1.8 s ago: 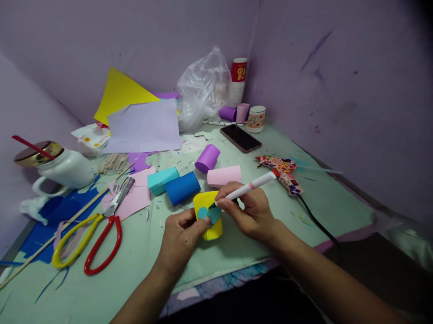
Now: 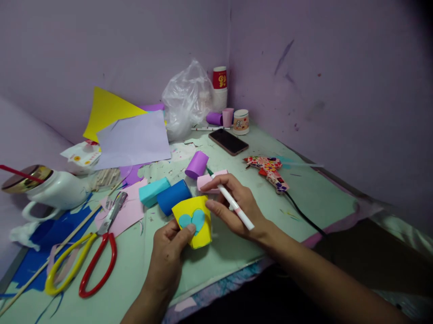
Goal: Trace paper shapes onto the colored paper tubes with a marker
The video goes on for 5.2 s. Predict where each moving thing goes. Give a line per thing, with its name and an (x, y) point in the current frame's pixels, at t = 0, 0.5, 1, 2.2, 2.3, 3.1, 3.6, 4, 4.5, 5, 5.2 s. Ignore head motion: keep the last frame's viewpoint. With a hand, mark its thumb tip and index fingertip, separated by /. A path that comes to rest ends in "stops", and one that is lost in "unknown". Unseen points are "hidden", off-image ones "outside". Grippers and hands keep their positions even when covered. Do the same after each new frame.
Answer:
yellow paper tube: (194, 221) (202, 230) (201, 230) (195, 227) stops
teal paper heart: (192, 221) (202, 230) (201, 230) (194, 225) (194, 225) (195, 229) stops
white marker with green tip: (230, 199) (228, 206) (226, 207) (241, 198) (245, 199) (224, 206) (225, 208) (226, 209) (227, 209) (239, 197) (238, 198)
left hand: (197, 223)/(199, 217) (205, 232)/(205, 227) (210, 230)/(207, 224) (203, 224)/(201, 226) (203, 223)/(201, 226) (204, 227)/(203, 225) stops
right hand: (208, 204)/(209, 191) (210, 229)/(209, 208) (212, 226)/(208, 210) (214, 205)/(218, 193) (216, 203)/(222, 192) (205, 221)/(204, 202) (206, 223)/(205, 204) (206, 222)/(206, 203) (206, 221)/(206, 204) (212, 205)/(217, 191) (212, 204)/(217, 191)

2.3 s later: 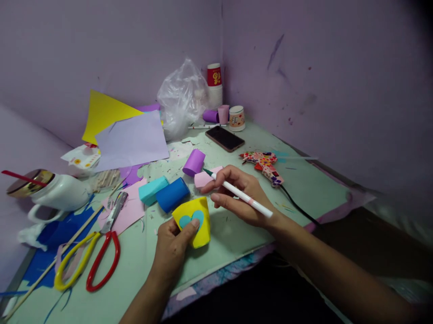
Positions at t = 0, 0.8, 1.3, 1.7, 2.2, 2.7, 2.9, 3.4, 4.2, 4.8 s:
white marker with green tip: (237, 193) (219, 201) (220, 203) (221, 203) (222, 204) (232, 192) (232, 193) (232, 194) (224, 206) (223, 203)
right hand: (211, 198)/(216, 187) (201, 216)/(200, 198) (202, 218)/(201, 199) (203, 217)/(202, 198) (202, 216)/(202, 199) (207, 200)/(211, 186) (207, 199)/(211, 187) (208, 201)/(206, 211) (195, 217)/(199, 224) (195, 214)/(199, 220)

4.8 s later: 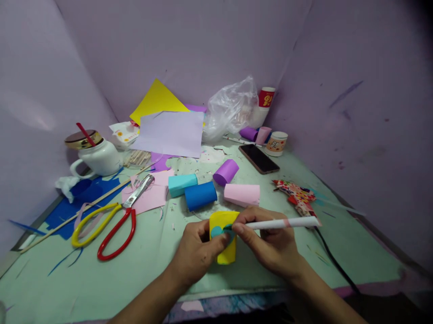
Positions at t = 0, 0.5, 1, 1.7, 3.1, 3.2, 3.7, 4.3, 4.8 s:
white marker with green tip: (270, 224) (273, 220) (276, 218) (277, 221) (281, 232) (280, 232) (278, 236) (273, 240) (270, 244)
left hand: (233, 234)/(230, 238) (233, 234)/(228, 240) (233, 236)/(228, 235) (232, 230)/(227, 229) (232, 229)/(227, 232) (233, 229)/(227, 232) (233, 230)/(227, 232) (231, 231)/(226, 237) (232, 232)/(225, 240)
right hand: (234, 223)/(236, 231) (238, 218)/(239, 224) (242, 216)/(242, 223) (246, 218)/(245, 224) (246, 227)/(246, 236) (245, 228)/(246, 237) (242, 232)/(243, 242) (238, 237)/(239, 247) (234, 241)/(235, 251)

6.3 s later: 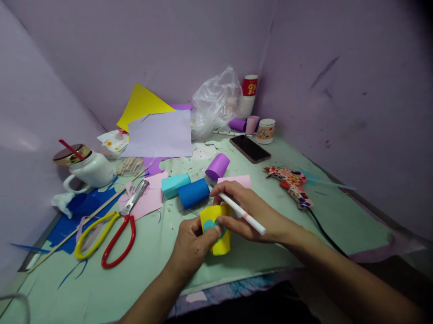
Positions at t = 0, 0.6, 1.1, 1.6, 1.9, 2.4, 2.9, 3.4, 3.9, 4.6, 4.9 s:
white marker with green tip: (239, 210) (241, 214) (243, 214) (263, 204) (255, 212) (251, 214) (251, 212) (252, 208) (254, 206) (257, 209) (257, 211)
left hand: (225, 227)/(221, 234) (221, 228)/(221, 233) (220, 224)/(215, 240) (222, 224)/(217, 241) (226, 222)/(218, 242) (228, 223)/(218, 241) (225, 222)/(218, 242) (223, 223)/(214, 242) (224, 224)/(220, 240) stops
right hand: (222, 220)/(212, 199) (214, 220)/(215, 207) (217, 213)/(217, 203) (233, 211)/(227, 214) (223, 219)/(219, 221) (220, 223)/(215, 223) (221, 220)/(217, 221) (223, 214)/(219, 217) (226, 212)/(222, 214) (229, 213)/(225, 216) (229, 215)/(225, 217)

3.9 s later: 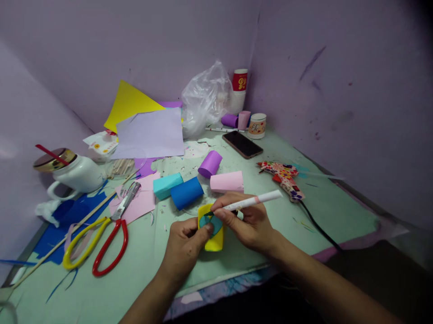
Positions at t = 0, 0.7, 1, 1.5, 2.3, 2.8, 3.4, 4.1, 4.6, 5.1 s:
white marker with green tip: (245, 203) (247, 206) (248, 208) (250, 212) (250, 213) (250, 212) (250, 210) (240, 207) (228, 209) (232, 208)
left hand: (216, 223)/(213, 239) (216, 223)/(213, 237) (216, 225)/(213, 238) (216, 224)/(213, 238) (215, 225)/(212, 239) (216, 225)/(213, 239) (216, 225)/(211, 240) (216, 225)/(214, 237) (214, 227)/(211, 242) (212, 228)/(214, 227)
right hand: (217, 211)/(213, 214) (220, 212)/(216, 215) (220, 214)/(216, 216) (220, 215)/(217, 217) (221, 218)/(218, 221) (221, 217)/(218, 220) (220, 216)/(216, 218) (217, 213)/(215, 191) (210, 222)/(205, 199) (209, 221)/(207, 201)

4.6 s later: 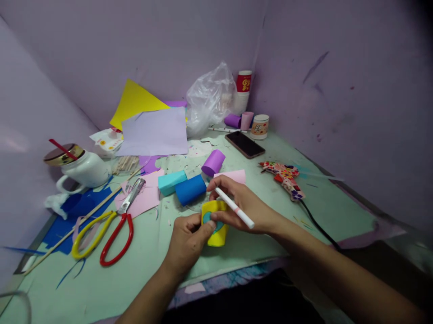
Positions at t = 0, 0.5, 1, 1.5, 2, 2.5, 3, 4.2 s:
yellow paper tube: (214, 223) (215, 224) (214, 217) (213, 210) (213, 214) (213, 214) (213, 212) (215, 206)
teal paper heart: (212, 221) (213, 220) (213, 214) (214, 208) (213, 211) (213, 211) (213, 209) (215, 203)
white marker with green tip: (231, 204) (235, 204) (235, 204) (119, 240) (175, 250) hidden hidden (180, 247)
left hand: (218, 222)/(214, 236) (215, 222)/(217, 222) (230, 221)/(244, 207) (119, 237)/(116, 241) (177, 257)/(179, 259) unknown
right hand: (214, 217)/(209, 195) (212, 216)/(211, 197) (218, 213)/(210, 200) (212, 203)/(210, 175) (209, 207)/(207, 186) (210, 206)/(208, 186) (211, 205)/(208, 186) (212, 199)/(213, 181)

